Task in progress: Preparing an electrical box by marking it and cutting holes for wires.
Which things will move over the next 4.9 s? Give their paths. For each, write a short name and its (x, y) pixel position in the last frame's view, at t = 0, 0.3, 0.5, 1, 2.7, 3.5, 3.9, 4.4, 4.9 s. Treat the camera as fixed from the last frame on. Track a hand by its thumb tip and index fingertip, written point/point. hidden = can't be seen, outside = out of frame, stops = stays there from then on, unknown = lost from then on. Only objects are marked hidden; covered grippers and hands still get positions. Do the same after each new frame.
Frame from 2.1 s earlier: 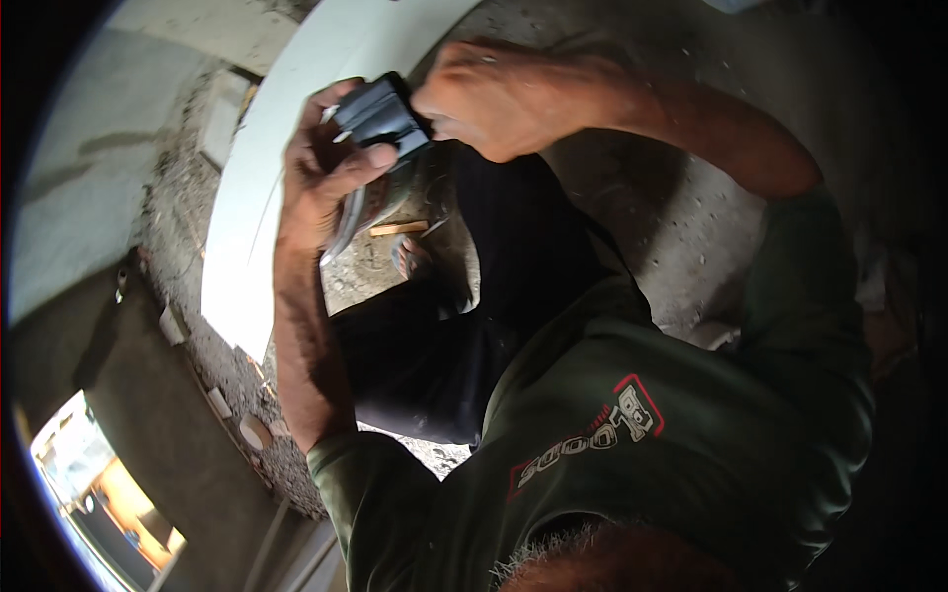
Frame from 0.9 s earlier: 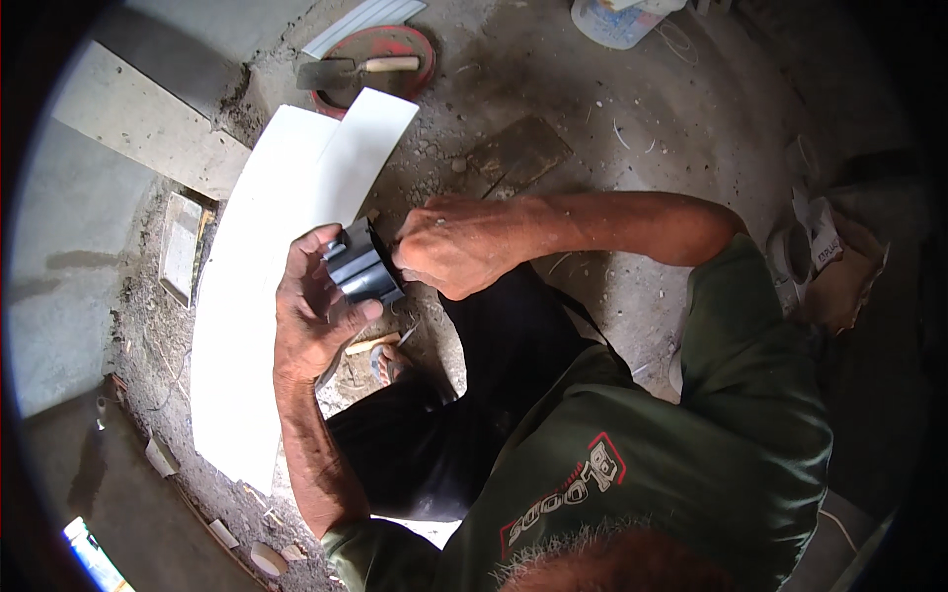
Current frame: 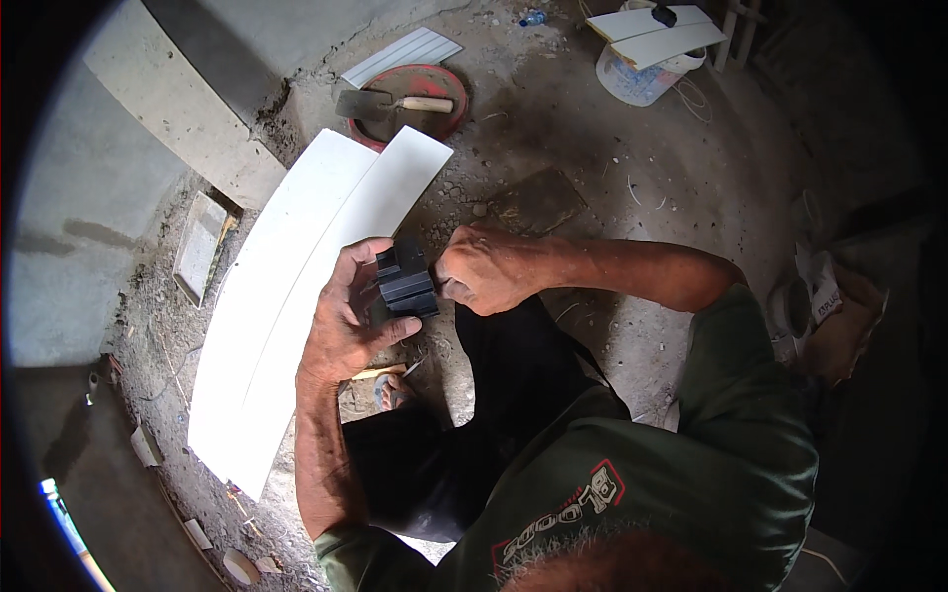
black plastic electrical box: (406, 281) (410, 270) (406, 274) (402, 275) (398, 283) (386, 284) (355, 270) (265, 289) (293, 290)
orange and silver hacksaw blade: hidden hidden hidden hidden hidden hidden hidden (600, 302) (529, 278)
left hand: (425, 322)/(392, 241) (420, 313)/(388, 235) (427, 315)/(390, 237) (425, 322)/(384, 240) (418, 325)/(380, 248) (407, 323)/(365, 249) (351, 300)/(340, 239) (208, 302)/(284, 251) (217, 286)/(308, 231)
right hand: (457, 287)/(466, 279) (454, 281)/(458, 269) (454, 275)/(455, 269) (448, 279)/(454, 269) (450, 287)/(454, 276) (438, 286)/(441, 277) (431, 201)/(437, 194) (543, 271)/(540, 270) (486, 220)/(499, 223)

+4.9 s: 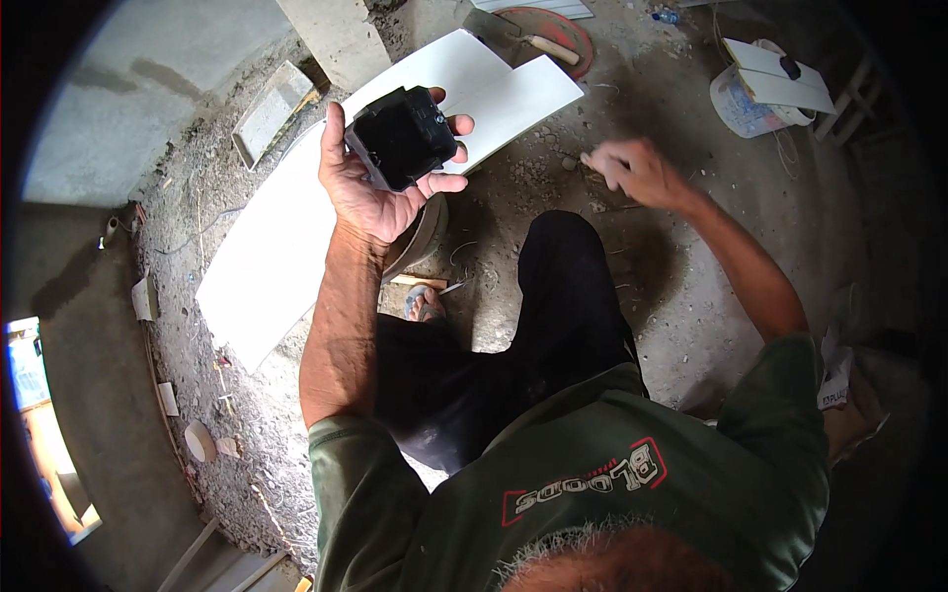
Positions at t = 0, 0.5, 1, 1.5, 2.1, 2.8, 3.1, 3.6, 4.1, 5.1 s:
black plastic electrical box: (401, 138) (415, 141) (426, 144) (420, 147) (420, 149) (443, 151) (441, 146) (449, 149) (451, 148) (473, 141)
orange and silver hacksaw blade: (618, 226) (514, 114) (513, 113) (507, 116) (487, 122) (653, 144) (647, 114) (646, 130) (620, 84) (525, 116)
left hand: (320, 104)/(440, 89) (350, 103)/(440, 97) (370, 107)/(440, 96) (356, 122)/(433, 93) (357, 121)/(432, 86) (424, 117)/(450, 104) (422, 114)/(448, 102) (431, 116)/(455, 111) (418, 106)/(450, 107) (440, 89)/(468, 108)
right hand: (595, 159)/(602, 169) (502, 121)/(495, 117) (505, 115)/(499, 105) (503, 128)/(497, 121) (516, 147)/(516, 134) (505, 134)/(508, 123) (504, 121)/(489, 109) (504, 125)/(498, 117) (502, 114)/(489, 113) (510, 123)/(521, 125)

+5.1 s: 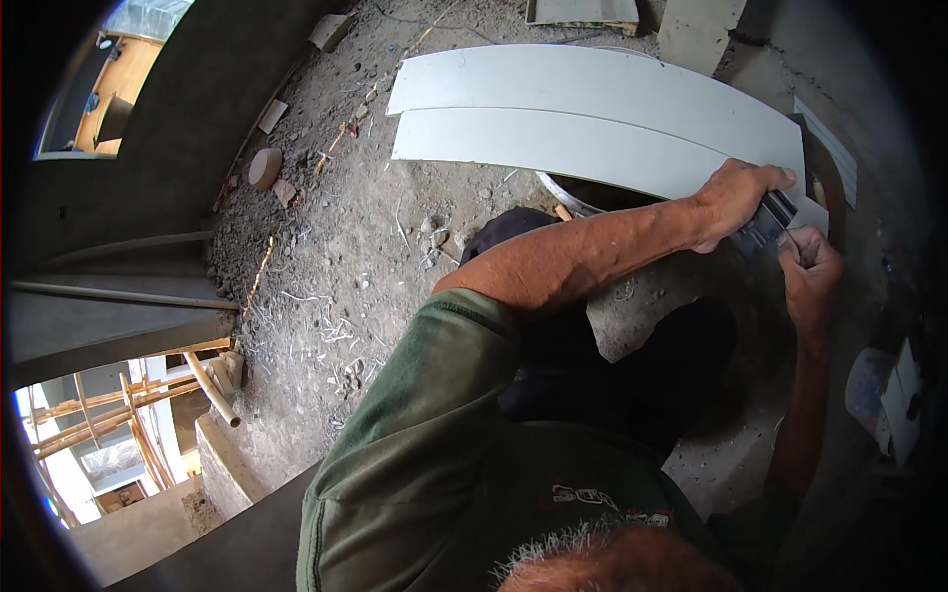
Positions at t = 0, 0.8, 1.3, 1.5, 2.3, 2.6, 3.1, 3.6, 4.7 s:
black plastic electrical box: (763, 222) (769, 241) (757, 235) (764, 240) (763, 224) (775, 223) (777, 226) (775, 234) (767, 244)
orange and silver hacksaw blade: (795, 246) (787, 259) (781, 267) stops
left hand: (787, 172)/(778, 199) (792, 240)/(778, 239) (789, 228)/(777, 232) (781, 242)/(777, 223) (789, 216)/(771, 220) (780, 265)/(777, 223) (774, 278)/(779, 224) (760, 289)/(781, 219) (750, 299)/(781, 209)
right hand: (783, 237)/(788, 247) (774, 272)/(784, 284) (773, 266)/(775, 276) (773, 262)/(778, 278) (773, 265)/(779, 271) (776, 261)/(781, 271) (778, 260)/(787, 274) (777, 259)/(776, 260) (766, 257)/(770, 251)

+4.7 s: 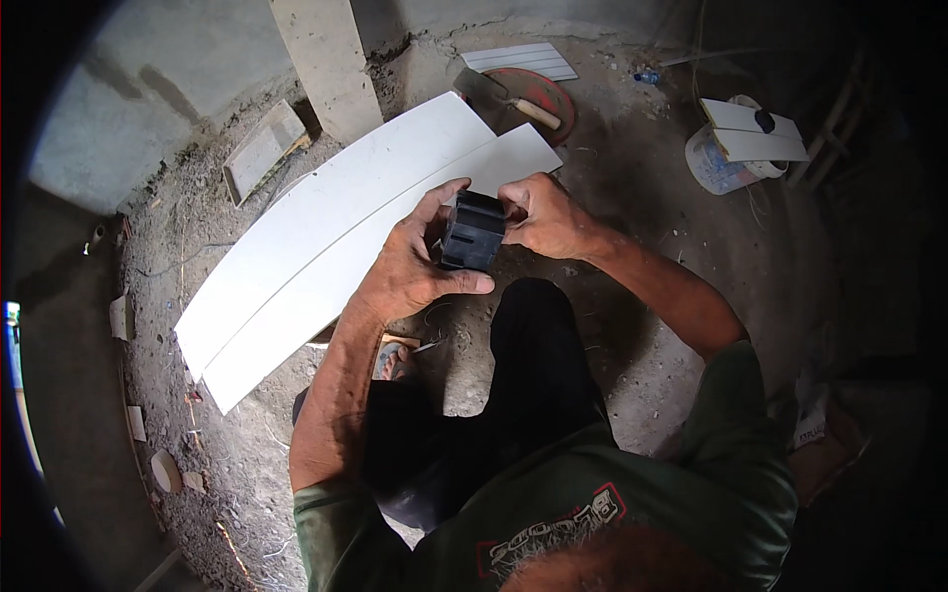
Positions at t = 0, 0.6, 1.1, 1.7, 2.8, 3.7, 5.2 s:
orange and silver hacksaw blade: (512, 219) (544, 241) (569, 260) (576, 266) hidden hidden hidden
left hand: (497, 287)/(466, 187) (498, 292)/(465, 192) (487, 279)/(459, 183) (483, 274)/(459, 189) (487, 268)/(461, 194) (483, 270)/(455, 190) (504, 276)/(479, 200)

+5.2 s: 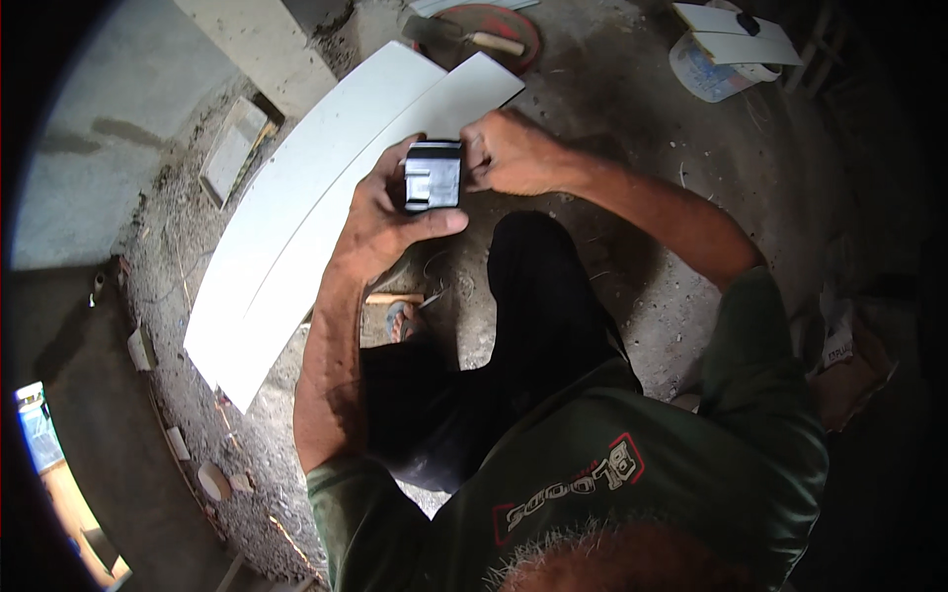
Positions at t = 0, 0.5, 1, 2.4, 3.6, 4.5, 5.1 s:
black plastic electrical box: (434, 175) (439, 178) (335, 197) (327, 208) (337, 188) (352, 185) (346, 172)
orange and silver hacksaw blade: hidden (493, 162) (620, 202) (454, 136) (341, 179) (331, 171) (319, 164)
left hand: (468, 218)/(432, 144) (474, 222)/(424, 140) (352, 221)/(305, 165) (477, 183)/(473, 170) (317, 182)/(325, 169) (311, 179)/(326, 179) (313, 181)/(328, 183)
right hand: (469, 178)/(472, 163) (479, 176)/(490, 176) (560, 123)/(555, 119) (477, 219)/(452, 221) (387, 223)/(368, 196) (359, 216)/(338, 189) (356, 206)/(335, 179)

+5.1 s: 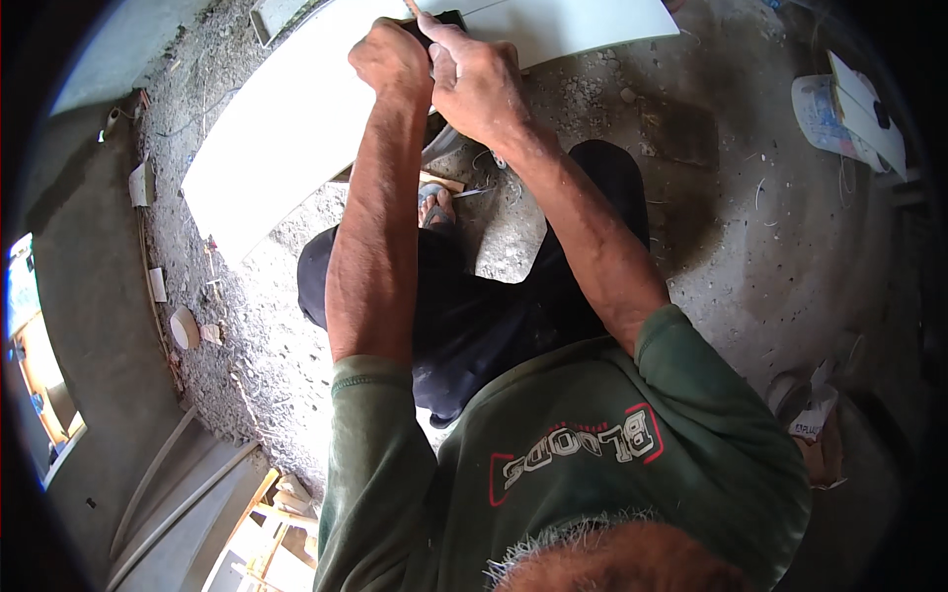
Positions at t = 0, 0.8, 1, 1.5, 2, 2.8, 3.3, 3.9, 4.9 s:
black plastic electrical box: (438, 30) (422, 47) (437, 25) (425, 44) (434, 43) (370, 13) (388, 8) (416, 39) (437, 35)
orange and silver hacksaw blade: (413, 9) (413, 54) (406, 16) (417, 63) (458, 107) (452, 57) (441, 30) (429, 18) (425, 16)
left hand: (392, 29)/(407, 37) (377, 31)/(398, 34) (382, 26)/(407, 30) (369, 33)/(396, 29) (394, 24)/(415, 23) (319, 30)/(339, 19) (340, 12)/(360, 2) (369, 26)/(399, 17) (404, 19)/(412, 11)
right hand: (440, 69)/(426, 32) (445, 114)/(433, 71) (437, 76)/(419, 36) (450, 124)/(440, 81) (519, 193)/(508, 153) (525, 195)/(513, 135) (510, 124)/(499, 78) (454, 70)/(446, 35) (454, 77)/(445, 37)

